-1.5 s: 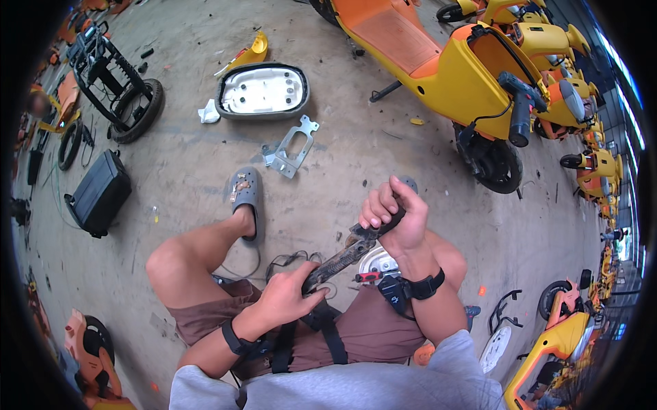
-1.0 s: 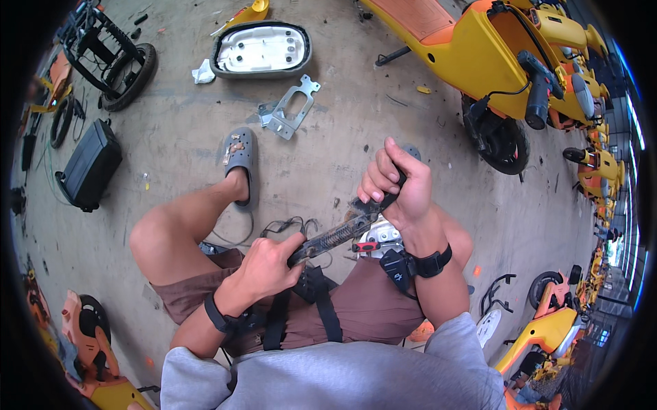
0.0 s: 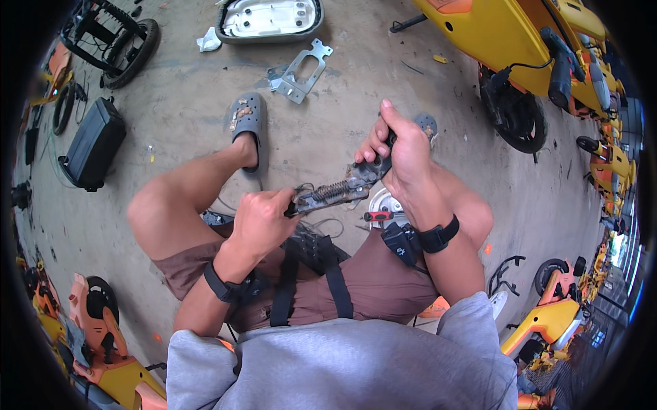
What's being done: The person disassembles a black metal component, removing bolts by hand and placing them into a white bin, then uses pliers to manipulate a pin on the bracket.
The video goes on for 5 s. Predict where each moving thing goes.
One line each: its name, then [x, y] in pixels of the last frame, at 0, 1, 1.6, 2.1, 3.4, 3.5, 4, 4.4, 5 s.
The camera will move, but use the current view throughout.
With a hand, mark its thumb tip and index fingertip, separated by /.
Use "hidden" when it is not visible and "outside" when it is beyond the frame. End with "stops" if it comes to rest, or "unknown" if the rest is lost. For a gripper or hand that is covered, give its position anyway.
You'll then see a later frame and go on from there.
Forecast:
black metal kickstand with spring and bracket: [339, 192] [341, 224] [335, 228] [315, 199] [298, 139] [329, 118] [357, 90] [355, 106] [379, 113]
left hand: [291, 211]/[289, 202] [300, 223]/[291, 221] [343, 247]/[296, 231] [317, 217]/[282, 206] [312, 147]/[302, 182] [344, 117]/[338, 161] [379, 108]/[372, 106] [380, 109]/[360, 85] [387, 90]/[394, 102]
right hand: [389, 101]/[383, 134] [365, 141]/[346, 163] [359, 151]/[342, 191] [369, 127]/[341, 127] [382, 59]/[363, 89] [419, 55]/[378, 63] [424, 61]/[404, 75] [430, 79]/[425, 87] [472, 91]/[439, 93]

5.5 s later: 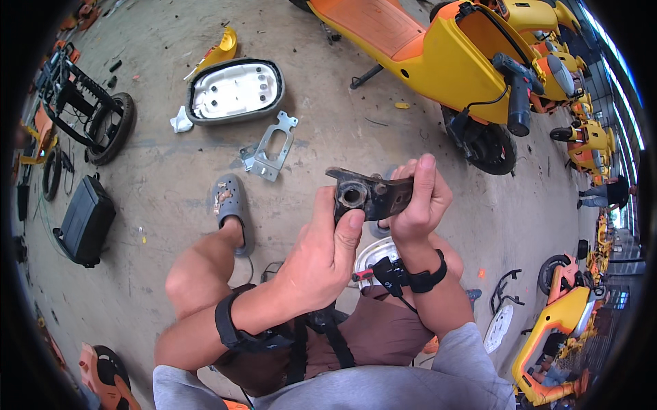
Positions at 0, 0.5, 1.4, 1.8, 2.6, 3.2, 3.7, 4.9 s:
black metal kickstand with spring and bracket: [350, 217] [327, 225] [324, 224] [321, 226] [302, 224] [304, 224] [304, 211] [302, 227]
short silver pivot bolt: hidden hidden hidden hidden hidden hidden [364, 179] [337, 194]
left hand: [356, 214]/[350, 211] [352, 216]/[347, 212] [337, 215]/[337, 216] [339, 219]/[332, 214] [322, 219]/[317, 222] [324, 216]/[321, 207] [319, 228]/[305, 188] [283, 192]/[319, 208]
right hand: [427, 159]/[405, 188] [392, 168]/[385, 181] [343, 228]/[363, 177] [341, 228]/[355, 181] [322, 225]/[338, 173] [326, 217]/[337, 165] [369, 180]/[357, 159] [340, 210]/[343, 188]

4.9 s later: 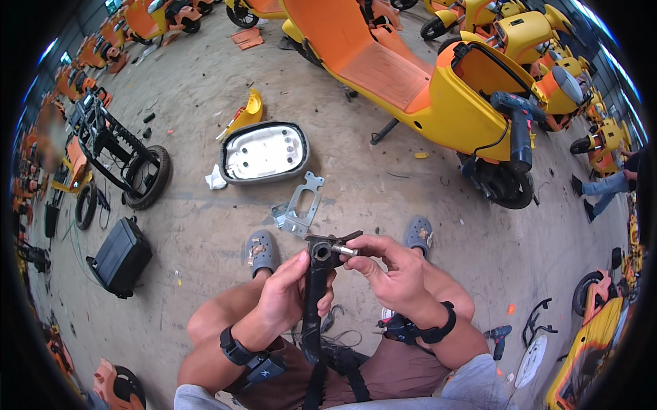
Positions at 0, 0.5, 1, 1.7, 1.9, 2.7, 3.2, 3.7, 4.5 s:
black metal kickstand with spring and bracket: [317, 277] [320, 284] [314, 282] [303, 281] [311, 285] [322, 272] [317, 284] [323, 292] [346, 287]
short silver pivot bolt: [345, 250] [340, 260] [322, 262] hidden hidden hidden [381, 260] hidden hidden
left hand: [300, 249]/[332, 261] [295, 240]/[331, 259] [292, 238]/[330, 266] [285, 231]/[320, 259] [299, 237]/[324, 255] [315, 240]/[335, 252] [285, 232]/[338, 269] [289, 238]/[346, 289] [328, 232]/[364, 284]
right hand: [347, 263]/[350, 245] [342, 271]/[344, 253] [334, 276]/[332, 261] [323, 265]/[325, 255] [324, 272]/[327, 259] [336, 263]/[342, 249] [391, 218]/[372, 238] [359, 222]/[353, 247] [383, 213]/[391, 244]

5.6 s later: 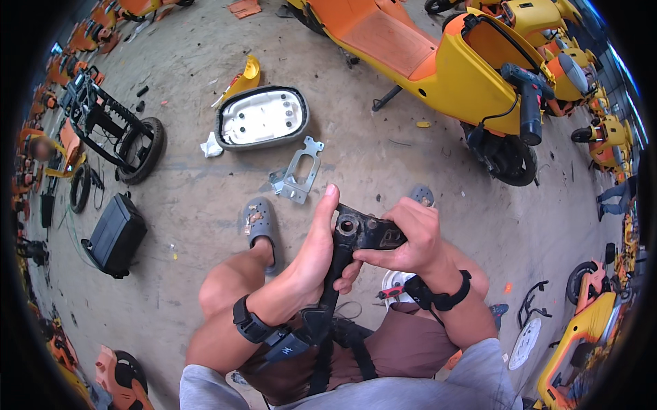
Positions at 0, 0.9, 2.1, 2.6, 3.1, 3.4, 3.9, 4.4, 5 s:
black metal kickstand with spring and bracket: [342, 251] [338, 268] [329, 272] [336, 267] [336, 276] [334, 271] [328, 268] stops
short silver pivot bolt: hidden hidden hidden hidden hidden hidden hidden [403, 207] [386, 199]
left hand: [326, 184]/[351, 261] [326, 204]/[350, 273] [319, 214]/[341, 277] [323, 210]/[353, 273] [329, 224]/[346, 281] [317, 220]/[340, 279] [312, 219]/[337, 277] [314, 221]/[345, 271] [305, 213]/[345, 266]
right hand: [356, 254]/[387, 225] [352, 268]/[386, 240] [338, 273]/[365, 240] [346, 268]/[378, 242] [343, 277]/[378, 250] [339, 272]/[375, 246] [334, 270]/[370, 244] [401, 204]/[394, 184] [388, 205]/[383, 190]

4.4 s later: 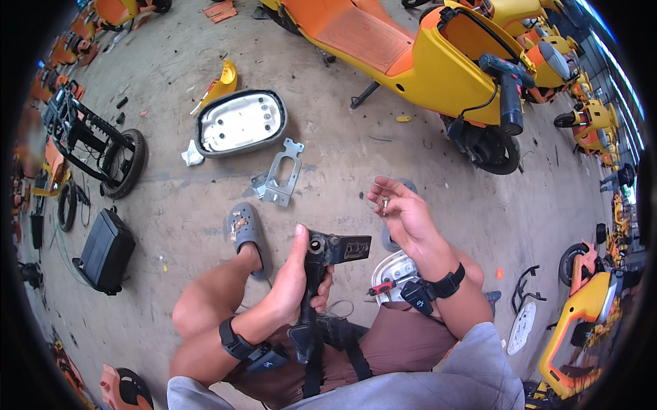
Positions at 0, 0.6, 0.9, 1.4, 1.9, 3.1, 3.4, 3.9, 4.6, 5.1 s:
black metal kickstand with spring and bracket: [314, 272] [313, 270] [312, 269] [308, 271] [317, 272] [319, 278] [309, 275] [320, 281] [325, 282] [330, 287]
short silver pivot bolt: [385, 206] [367, 200] [345, 236] [352, 226] [348, 230] [350, 231] [380, 211] hidden hidden hidden
left hand: [297, 227]/[331, 274] [286, 220]/[331, 269] [290, 219]/[328, 270] [285, 215]/[323, 271] [298, 221]/[328, 278] [295, 228]/[332, 283] [289, 223]/[326, 282] [295, 231]/[332, 291] [299, 235]/[335, 297] [309, 244]/[338, 300]
right hand: [383, 203]/[375, 183] [369, 206]/[363, 191] [348, 248]/[355, 225] [353, 232]/[360, 218] [353, 215]/[349, 215] [353, 216]/[348, 219] [388, 185]/[373, 204] [348, 265]/[362, 253] [359, 233]/[363, 261] [357, 235]/[365, 265]

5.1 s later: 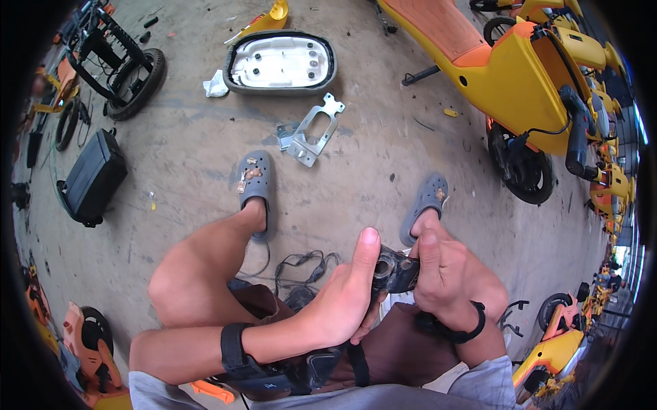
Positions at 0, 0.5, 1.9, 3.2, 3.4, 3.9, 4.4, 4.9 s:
black metal kickstand with spring and bracket: [377, 287] [365, 284] [360, 265] [396, 255] [389, 256] [361, 243] [362, 213] [344, 216]
short silver pivot bolt: hidden [443, 204] [391, 251] hidden hidden [415, 242] [428, 215] hidden
left hand: [371, 229]/[380, 304] [356, 217]/[382, 290] [347, 204]/[369, 264] [396, 286]/[396, 244] [396, 287]/[385, 236] [389, 271]/[382, 230] [373, 274]/[360, 239] [352, 244]/[360, 242]
right hand: [429, 231]/[418, 266] [447, 202]/[443, 176] [390, 272]/[398, 249] [421, 253]/[401, 241] [426, 256]/[410, 242] [425, 185]/[385, 206] [446, 164]/[418, 173] [390, 193]/[390, 196]

